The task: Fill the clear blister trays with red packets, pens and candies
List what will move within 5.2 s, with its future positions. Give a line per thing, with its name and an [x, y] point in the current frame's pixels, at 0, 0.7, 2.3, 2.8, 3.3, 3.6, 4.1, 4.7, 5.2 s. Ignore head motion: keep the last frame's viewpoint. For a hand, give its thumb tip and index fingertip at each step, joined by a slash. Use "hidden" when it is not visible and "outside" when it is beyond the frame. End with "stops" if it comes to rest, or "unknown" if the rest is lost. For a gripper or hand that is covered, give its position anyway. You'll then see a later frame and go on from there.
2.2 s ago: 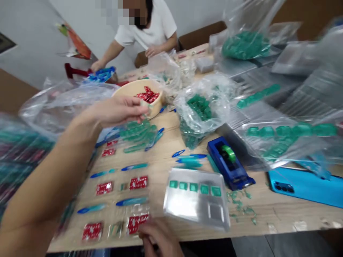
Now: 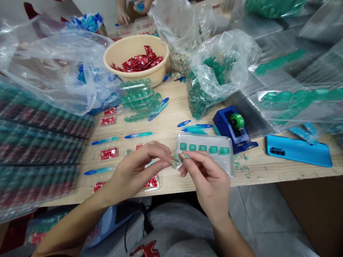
stack of small green striped packets: [177, 160] [176, 155] hidden hidden [219, 163] [157, 168] [107, 189] [27, 209] [48, 200]
left hand: [170, 163]/[170, 166] [165, 158]/[175, 153] unknown

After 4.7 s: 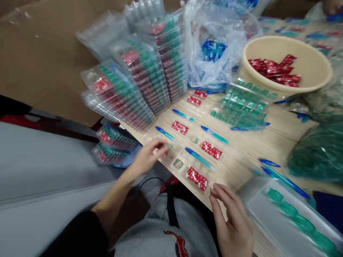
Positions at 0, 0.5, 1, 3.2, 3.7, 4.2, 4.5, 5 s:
stack of small green striped packets: [160, 151] [145, 137] [146, 139] hidden hidden [152, 143] stops
stack of small green striped packets: hidden hidden hidden hidden outside [224, 182] [225, 184] [242, 200]
left hand: [167, 149]/[167, 147] [146, 137]/[149, 137] [145, 137]/[147, 136] outside outside [223, 179]/[221, 179] [217, 179]/[225, 181] [223, 171]/[233, 172]

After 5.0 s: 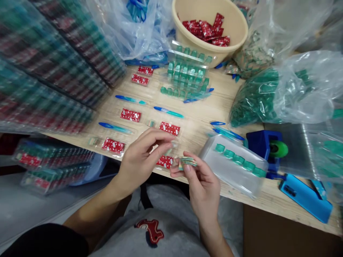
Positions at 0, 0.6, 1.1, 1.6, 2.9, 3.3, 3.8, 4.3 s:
stack of small green striped packets: [188, 162] [196, 166] [196, 170] [196, 171] [121, 121] [109, 106] [110, 107] [112, 108]
left hand: [170, 143]/[176, 140] [183, 161]/[193, 161] [185, 165]/[195, 161] [187, 169]/[191, 168] [125, 122]/[120, 120] [111, 108]/[110, 106] stops
right hand: [183, 163]/[184, 152] [189, 168]/[194, 153] [192, 172]/[196, 152] [189, 174]/[201, 156] [180, 168]/[179, 158] [181, 169]/[180, 160] [179, 171]/[179, 162] [177, 173]/[177, 164]

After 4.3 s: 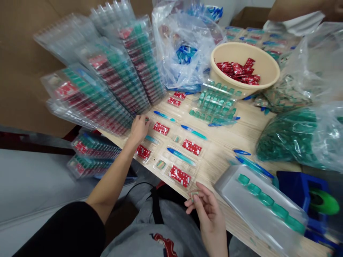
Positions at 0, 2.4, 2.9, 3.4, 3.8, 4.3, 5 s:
clear blister tray with five green candies: [265, 204] [265, 204] [265, 204] [265, 204] [265, 204] [260, 201] outside

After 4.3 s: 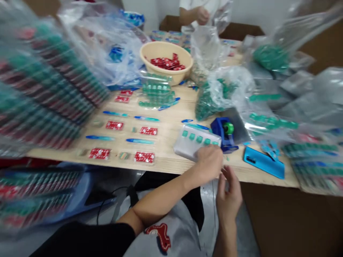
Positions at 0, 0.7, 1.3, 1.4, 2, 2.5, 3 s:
clear blister tray with five green candies: [199, 141] [218, 158] [159, 163] [142, 154] [140, 147] [140, 147] [138, 151]
left hand: [216, 158]/[216, 158] [225, 185]/[224, 192] [142, 182]/[138, 200] [115, 165]/[112, 174] [117, 150]/[119, 151] [119, 150]/[121, 147] [122, 147]/[125, 147]
right hand: [220, 177]/[225, 167] [233, 184]/[220, 160] [158, 154]/[162, 139] [151, 151]/[158, 138] [150, 150]/[154, 138] [149, 150]/[151, 140] [148, 159]/[151, 146]

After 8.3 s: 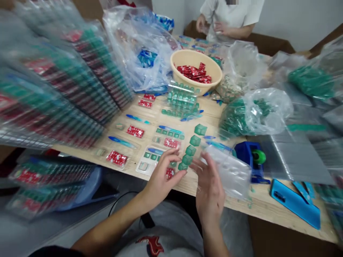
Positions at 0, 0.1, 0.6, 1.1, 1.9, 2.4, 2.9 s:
clear blister tray with five green candies: [192, 148] [186, 149] [149, 155] [118, 144] [125, 151] [152, 163] [152, 163]
clear blister tray with five green candies: [305, 128] [305, 128] [305, 128] [305, 128] [305, 128] [310, 133] [308, 166]
left hand: [184, 170]/[182, 162] [177, 175]/[173, 158] [106, 155]/[104, 150] [80, 150]/[95, 148] unknown
right hand: [208, 173]/[208, 156] [194, 164]/[194, 152] [162, 159]/[164, 146] [123, 158]/[123, 145] [118, 173]/[125, 153] [233, 202]/[227, 187] [299, 222]/[288, 201]

